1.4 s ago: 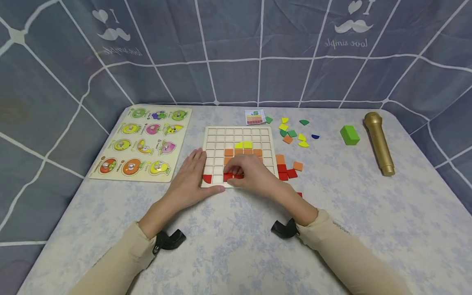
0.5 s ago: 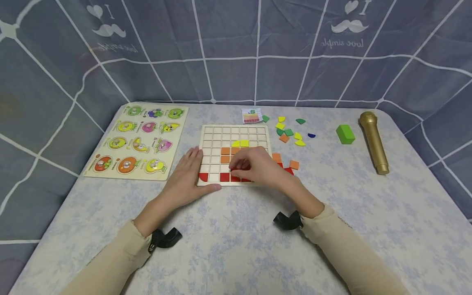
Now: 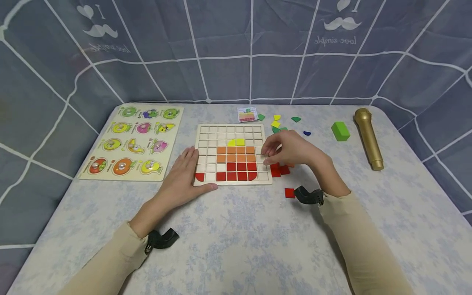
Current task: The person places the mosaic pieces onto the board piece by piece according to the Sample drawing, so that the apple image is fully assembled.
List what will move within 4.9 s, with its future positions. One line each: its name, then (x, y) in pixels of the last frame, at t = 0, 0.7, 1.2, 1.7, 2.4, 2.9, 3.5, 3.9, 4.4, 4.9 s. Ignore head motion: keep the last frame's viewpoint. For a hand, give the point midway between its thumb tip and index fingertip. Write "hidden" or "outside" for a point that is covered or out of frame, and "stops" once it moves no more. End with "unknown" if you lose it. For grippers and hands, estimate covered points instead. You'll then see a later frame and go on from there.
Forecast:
red square tile: (275, 166) (274, 161) (256, 157) (235, 169) (223, 167) stops
orange square tile: (272, 155) (272, 155) (272, 155) (272, 155) (272, 155) (272, 155) (272, 156) (271, 156) (273, 155) (254, 152)
right hand: (262, 160) (272, 162) (254, 159) (232, 171) (223, 172) (220, 174) (259, 154) (268, 157) (270, 155) (252, 152)

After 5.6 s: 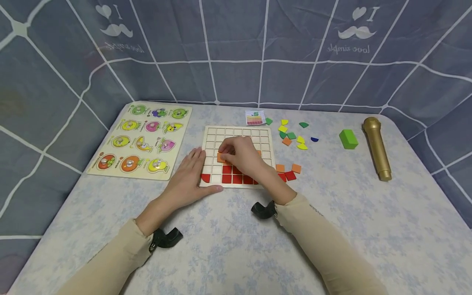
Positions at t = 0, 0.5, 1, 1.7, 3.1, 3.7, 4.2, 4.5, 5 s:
orange square tile: (280, 168) (280, 168) (281, 167) (282, 166) (243, 155) (219, 153) stops
right hand: (218, 155) (214, 159) (242, 156) (276, 163) (238, 157) (214, 153) (215, 153) (216, 156) (249, 159)

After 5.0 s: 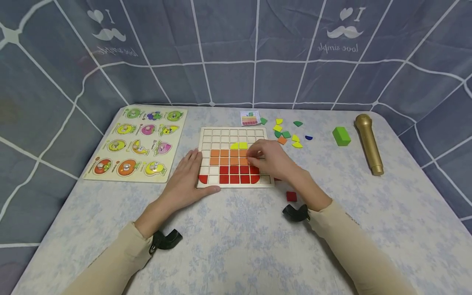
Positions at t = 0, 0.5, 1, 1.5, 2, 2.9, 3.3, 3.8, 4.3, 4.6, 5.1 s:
orange square tile: (292, 166) (292, 166) (292, 165) (291, 161) (285, 158) (214, 162) (204, 162) stops
right hand: (245, 159) (281, 158) (291, 166) (291, 163) (283, 160) (211, 162) (202, 163) (219, 149) (268, 134) (276, 138) (278, 141)

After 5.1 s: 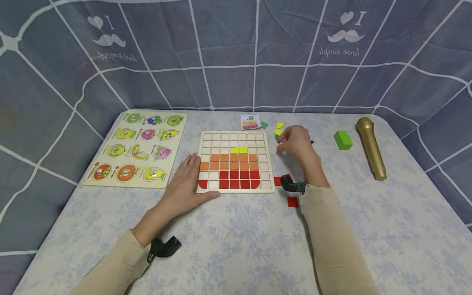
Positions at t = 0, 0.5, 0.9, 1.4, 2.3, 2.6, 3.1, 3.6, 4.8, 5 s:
orange square tile: (280, 144) (272, 144) (241, 145) (224, 151) (204, 157) stops
red square tile: (287, 179) (287, 179) (287, 179) (287, 179) (287, 179) (287, 179) (287, 179) (287, 177) (281, 173) (263, 177)
right hand: (279, 145) (269, 140) (239, 144) (218, 149) (200, 157) (209, 161) (267, 167) (284, 177) (279, 177) (261, 179)

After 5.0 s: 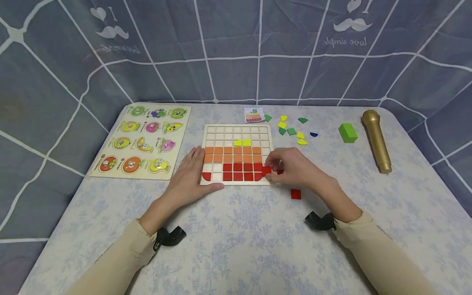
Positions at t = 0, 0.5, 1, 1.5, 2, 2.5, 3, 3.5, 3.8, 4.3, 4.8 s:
red square tile: (266, 170) (222, 174) (217, 176) stops
red square tile: (280, 172) (280, 172) (280, 172) (281, 173) (282, 173) (283, 171) (248, 167) (221, 166) stops
right hand: (265, 173) (221, 176) (213, 177) (237, 174) (277, 175) (280, 174) (244, 168) (215, 168) (214, 169) (251, 171) (290, 192)

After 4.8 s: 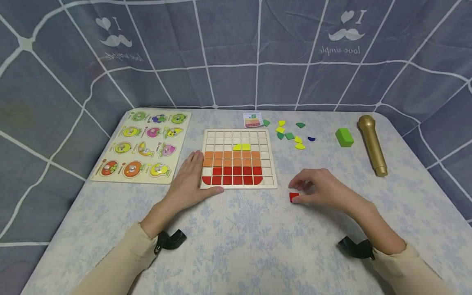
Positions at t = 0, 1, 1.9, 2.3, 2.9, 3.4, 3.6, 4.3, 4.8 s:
red square tile: (294, 197) (252, 172) (206, 171) stops
yellow mosaic tile: (280, 129) (280, 129) (280, 129) (280, 129) (280, 129) (280, 129) (279, 131) (274, 130) (241, 140)
right hand: (288, 194) (247, 174) (204, 171) (207, 168) (259, 131) (277, 128) (275, 131) (270, 128) (236, 141)

